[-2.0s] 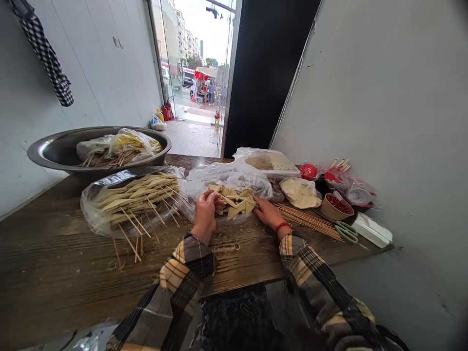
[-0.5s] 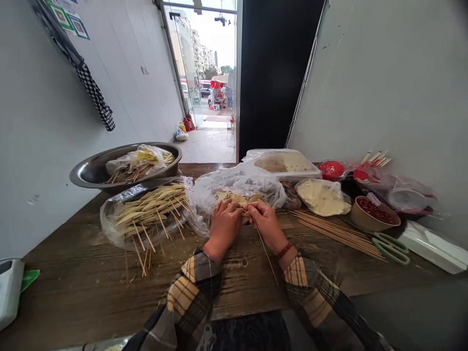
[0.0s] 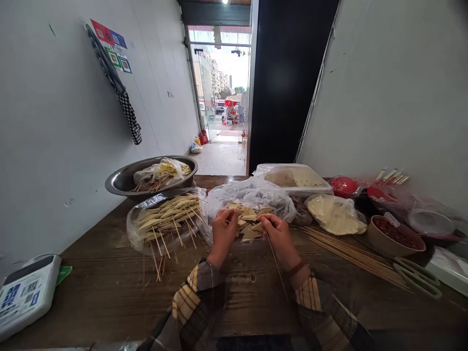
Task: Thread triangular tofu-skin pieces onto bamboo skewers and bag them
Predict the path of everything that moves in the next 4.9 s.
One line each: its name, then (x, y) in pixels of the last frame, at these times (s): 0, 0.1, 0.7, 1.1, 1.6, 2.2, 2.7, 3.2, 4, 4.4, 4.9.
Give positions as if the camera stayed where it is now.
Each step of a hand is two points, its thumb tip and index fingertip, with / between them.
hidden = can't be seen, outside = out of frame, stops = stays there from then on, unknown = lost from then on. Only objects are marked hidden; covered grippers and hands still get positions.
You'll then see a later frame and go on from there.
bamboo skewer: (274, 255) (274, 256) (263, 245) (264, 244) (259, 241) (257, 244) (258, 243) (259, 243) stops
triangular tofu-skin piece: (235, 212) (233, 213) (242, 216) (245, 218) (238, 214) (237, 215) (238, 215) (239, 215) (240, 216) (242, 217) (243, 218)
left hand: (239, 213)/(240, 213) (234, 212)/(235, 211) (240, 216)/(240, 212) (248, 222)/(244, 223) (237, 214)/(236, 211) (235, 214)/(235, 210) (235, 215)/(236, 210) (237, 215)/(238, 210) (235, 211)/(239, 208) (239, 214)/(245, 213) (243, 216)/(249, 217)
right hand: (261, 218)/(258, 221) (260, 219)/(256, 222) (251, 233)/(245, 227) (252, 232)/(247, 227) (250, 233)/(242, 225) (249, 235)/(241, 227) (249, 235)/(242, 227) (250, 235)/(242, 227) (250, 232)/(244, 225) (249, 234)/(243, 232) (250, 233)/(245, 234)

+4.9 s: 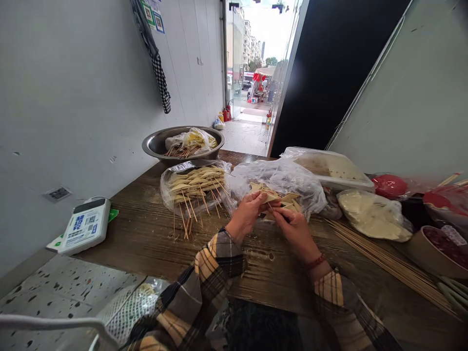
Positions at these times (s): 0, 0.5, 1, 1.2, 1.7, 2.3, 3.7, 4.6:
left hand: (270, 193)/(275, 196) (272, 194)/(275, 195) (274, 195)/(279, 198) (274, 196)/(280, 199) (276, 198)/(282, 200) (272, 194)/(280, 196) (275, 196)/(283, 199) (262, 187)/(268, 188)

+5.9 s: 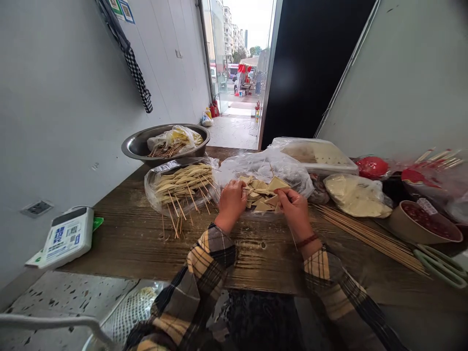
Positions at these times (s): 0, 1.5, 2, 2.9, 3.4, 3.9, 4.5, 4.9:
bamboo skewer: (284, 209) (276, 209) (274, 212) stops
triangular tofu-skin piece: (277, 184) (267, 190) (264, 194) (261, 201) stops
left hand: (242, 194)/(247, 188) (249, 182)/(250, 176) (245, 180)/(246, 176) (241, 180)/(242, 174) (243, 180)/(243, 173) (248, 181)/(250, 175) (246, 181)/(253, 181) (247, 181)/(256, 184)
right hand: (279, 191)/(273, 193) (269, 197)/(265, 200) (266, 201)/(264, 206) (266, 208)/(264, 213) (266, 208)/(264, 213) (265, 207)/(265, 214) stops

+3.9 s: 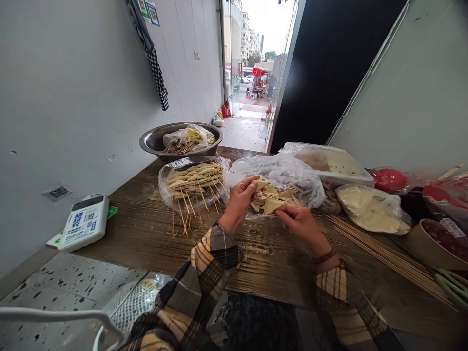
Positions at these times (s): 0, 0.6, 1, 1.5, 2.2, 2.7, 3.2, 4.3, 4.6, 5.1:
bamboo skewer: (285, 215) (283, 215) (283, 216) (283, 215) (281, 214) (282, 211) (276, 213) (288, 203) stops
triangular tofu-skin piece: (271, 205) (271, 204) (271, 205) (271, 204) (273, 199) (273, 198) (264, 195) (285, 189) stops
triangular tofu-skin piece: (260, 184) (259, 184) (260, 187) (264, 189) (265, 188) (265, 187) (258, 184) (280, 177) stops
left hand: (260, 183)/(262, 177) (259, 182)/(266, 183) (260, 183)/(268, 187) (265, 185)/(274, 189) (257, 180)/(267, 184) (254, 178)/(267, 182) (258, 181)/(263, 181) (256, 181)/(259, 181) (261, 196)/(266, 193) (270, 211)/(271, 210)

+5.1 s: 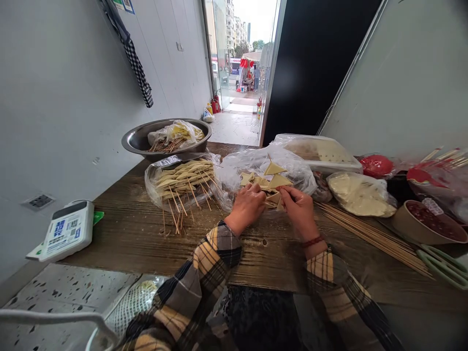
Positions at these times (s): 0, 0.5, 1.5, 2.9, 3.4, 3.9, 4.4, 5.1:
bamboo skewer: (281, 194) (280, 194) (281, 209) (283, 211) (282, 211) (281, 210) stops
triangular tofu-skin piece: (279, 181) (277, 182) (273, 201) (274, 205) (272, 204) (271, 202) stops
triangular tofu-skin piece: (273, 170) (272, 170) (264, 194) (264, 197) (263, 196) stops
left hand: (263, 204)/(264, 204) (256, 181)/(251, 180) (248, 179)/(246, 175) (250, 180)/(251, 177) (255, 181)/(256, 177) (252, 180)/(255, 175) (253, 180)/(261, 182) (256, 181)/(264, 182)
right hand: (281, 189)/(275, 189) (280, 190)/(274, 190) (279, 210)/(275, 210) (280, 213)/(274, 214) (278, 212)/(273, 215) (277, 211)/(272, 211) stops

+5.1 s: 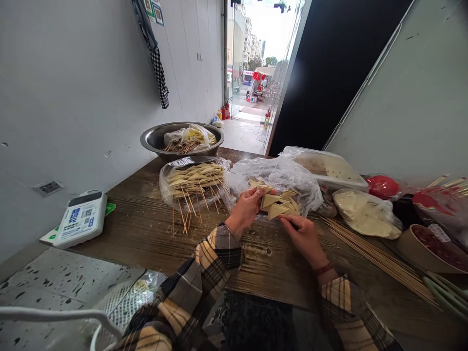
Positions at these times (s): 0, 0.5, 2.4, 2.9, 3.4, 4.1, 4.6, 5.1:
bamboo skewer: (285, 219) (284, 219) (213, 181) (193, 192) (203, 189) stops
triangular tofu-skin piece: (276, 211) (276, 210) (208, 181) (190, 190) (198, 179) stops
triangular tofu-skin piece: (269, 202) (269, 200) (201, 178) (184, 187) (195, 175) stops
triangular tofu-skin piece: (264, 189) (265, 188) (194, 176) (179, 183) (193, 170) stops
bamboo skewer: hidden hidden hidden hidden hidden (365, 247) (357, 241) (349, 232)
right hand: (282, 219)/(276, 218) (281, 219)/(275, 218) (214, 184)/(217, 189) (189, 186)/(193, 194) (234, 184)/(235, 185) (343, 230)/(339, 230) (343, 233)/(340, 237) (328, 215)/(327, 213)

